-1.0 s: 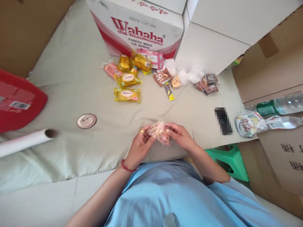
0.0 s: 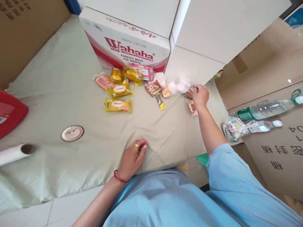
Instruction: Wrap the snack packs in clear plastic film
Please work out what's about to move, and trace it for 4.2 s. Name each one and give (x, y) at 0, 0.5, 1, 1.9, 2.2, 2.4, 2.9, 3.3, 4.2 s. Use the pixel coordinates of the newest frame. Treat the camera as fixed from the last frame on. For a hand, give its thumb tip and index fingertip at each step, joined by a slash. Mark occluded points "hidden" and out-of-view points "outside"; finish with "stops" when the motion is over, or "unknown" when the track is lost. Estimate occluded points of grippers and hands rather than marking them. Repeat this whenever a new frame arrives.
clear plastic film sheet: (185, 84) (182, 86) (156, 133) (144, 138) (145, 128) (145, 135) (132, 133) (151, 131) (148, 143)
left hand: (147, 146)/(148, 143) (146, 147)/(149, 145) (143, 139)/(139, 131) (127, 134)/(125, 135) (115, 130)/(111, 134) (114, 134)/(109, 137) (104, 131)/(109, 130) (124, 137)/(116, 134) (124, 160)/(126, 148)
right hand: (197, 90)/(194, 89) (182, 87)/(182, 88) (169, 124)/(173, 126) (163, 133)/(162, 134) (179, 130)/(177, 131) (181, 133)/(178, 131) (153, 135)/(151, 138) (172, 125)/(170, 129) (169, 122)/(170, 124)

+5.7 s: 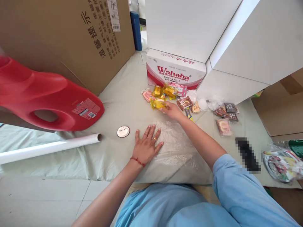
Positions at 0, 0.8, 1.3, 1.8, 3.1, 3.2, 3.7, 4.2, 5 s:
yellow snack pack: (159, 104) (177, 146) (178, 148) (180, 146) (180, 146) (180, 146) (180, 145) (174, 142) (180, 142)
clear plastic film sheet: (171, 148) (171, 148) (171, 148) (179, 150) (177, 140) (177, 141) (179, 139) (174, 142) (183, 142)
left hand: (162, 142)/(162, 130) (164, 148)/(161, 131) (163, 150)/(163, 134) (158, 145)/(155, 133) (149, 139)/(147, 135) (158, 147)/(161, 145) (179, 148)/(182, 144) (151, 134)/(151, 130) (179, 147)/(180, 146)
right hand: (160, 109)/(160, 105) (177, 142)/(176, 138) (180, 156)/(177, 144) (194, 170)/(188, 168) (198, 142)/(193, 140) (197, 138)/(193, 137) (181, 128)/(180, 128) (173, 151)/(164, 147) (183, 155)/(175, 151)

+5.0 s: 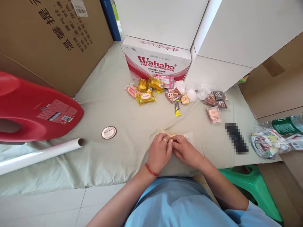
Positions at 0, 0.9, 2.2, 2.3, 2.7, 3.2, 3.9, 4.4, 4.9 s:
yellow snack pack: (169, 135) (162, 132) (201, 110) (200, 110) (203, 111) stops
clear plastic film sheet: (172, 135) (162, 132) (201, 110) (200, 110) (203, 111) stops
clear plastic film sheet: (203, 93) (203, 93) (203, 93) (203, 93) (202, 93) (201, 107) (173, 146) (174, 144) (167, 140)
left hand: (169, 141)/(171, 140) (162, 154)/(168, 148) (152, 158)/(158, 154) (152, 158)/(158, 154) (152, 158)/(159, 154) (151, 156)/(155, 152) (163, 142)/(159, 140) (163, 141)/(161, 140) (136, 128)/(133, 130)
right hand: (174, 147)/(166, 145) (157, 136)/(161, 133) (205, 107)/(203, 104) (205, 106)/(202, 104) (206, 96)/(204, 92) (211, 104)/(212, 107) (189, 132)/(191, 132) (189, 133)/(190, 133) (200, 135)/(199, 135)

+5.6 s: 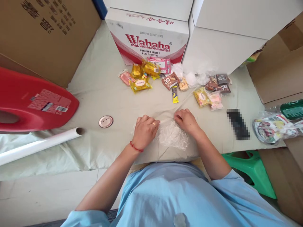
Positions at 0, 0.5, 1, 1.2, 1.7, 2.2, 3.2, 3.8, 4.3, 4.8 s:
brown snack pack: (170, 81) (170, 81) (170, 81) (170, 81) (170, 81) (170, 81) (158, 126) (158, 128) (160, 131) (160, 131)
clear plastic film sheet: (169, 132) (158, 132) (161, 132) (160, 134) (160, 133) (160, 133) (160, 133) (160, 133) (160, 133) (159, 123)
left hand: (158, 124)/(160, 124) (130, 159)/(136, 158) (139, 144)/(144, 138) (136, 149)/(144, 136) (148, 135)/(152, 127) (146, 133)/(146, 120) (146, 132)/(145, 120) (140, 139)/(140, 124) (131, 154)/(135, 155) (111, 134)/(110, 123)
right hand: (175, 118)/(174, 119) (178, 111)/(176, 112) (171, 146)/(163, 143) (185, 148)/(177, 155) (168, 142)/(162, 134) (184, 103)/(178, 100) (157, 131)/(154, 119) (161, 143)/(156, 131) (179, 151)/(174, 153) (176, 111)/(173, 107)

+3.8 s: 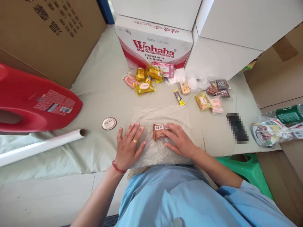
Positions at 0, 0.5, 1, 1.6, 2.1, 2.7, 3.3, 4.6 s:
brown snack pack: (162, 131) (164, 134) (164, 134) (163, 132) (161, 134) (164, 132) (163, 133) (231, 104)
clear plastic film sheet: (161, 135) (162, 136) (162, 127) (159, 128) (159, 137) (169, 132) (167, 133) (231, 104)
left hand: (144, 142)/(145, 127) (135, 157)/(139, 158) (118, 136)/(117, 126) (161, 140)/(165, 134) (126, 133)/(129, 128) (170, 138)/(172, 138) (167, 144)/(171, 140) (145, 143)/(146, 142)
right hand: (165, 146)/(160, 134) (182, 155)/(178, 156) (180, 115)/(177, 111) (162, 123)/(158, 122) (167, 143)/(155, 140) (169, 144)/(162, 144) (173, 131)/(171, 131) (234, 99)/(234, 99)

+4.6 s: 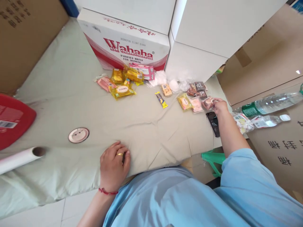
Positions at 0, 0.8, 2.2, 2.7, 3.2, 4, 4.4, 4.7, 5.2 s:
clear plastic film sheet: (174, 85) (174, 83) (150, 133) (154, 141) (157, 135) (154, 134) (152, 134) (154, 136) (166, 137)
left hand: (128, 152)/(129, 150) (126, 152)/(129, 151) (141, 135)/(139, 141) (146, 140)/(144, 145) (142, 142)/(139, 139) (149, 141)/(149, 142) (130, 139)/(131, 145) (120, 136)/(131, 139) (147, 143)/(143, 144)
right hand: (211, 99)/(211, 98) (176, 85)/(176, 81) (167, 131)/(165, 128) (158, 136)/(156, 136) (166, 126)/(167, 129) (161, 139)/(160, 138) (167, 133)/(170, 135) (169, 132)/(171, 134) (172, 131)/(174, 133)

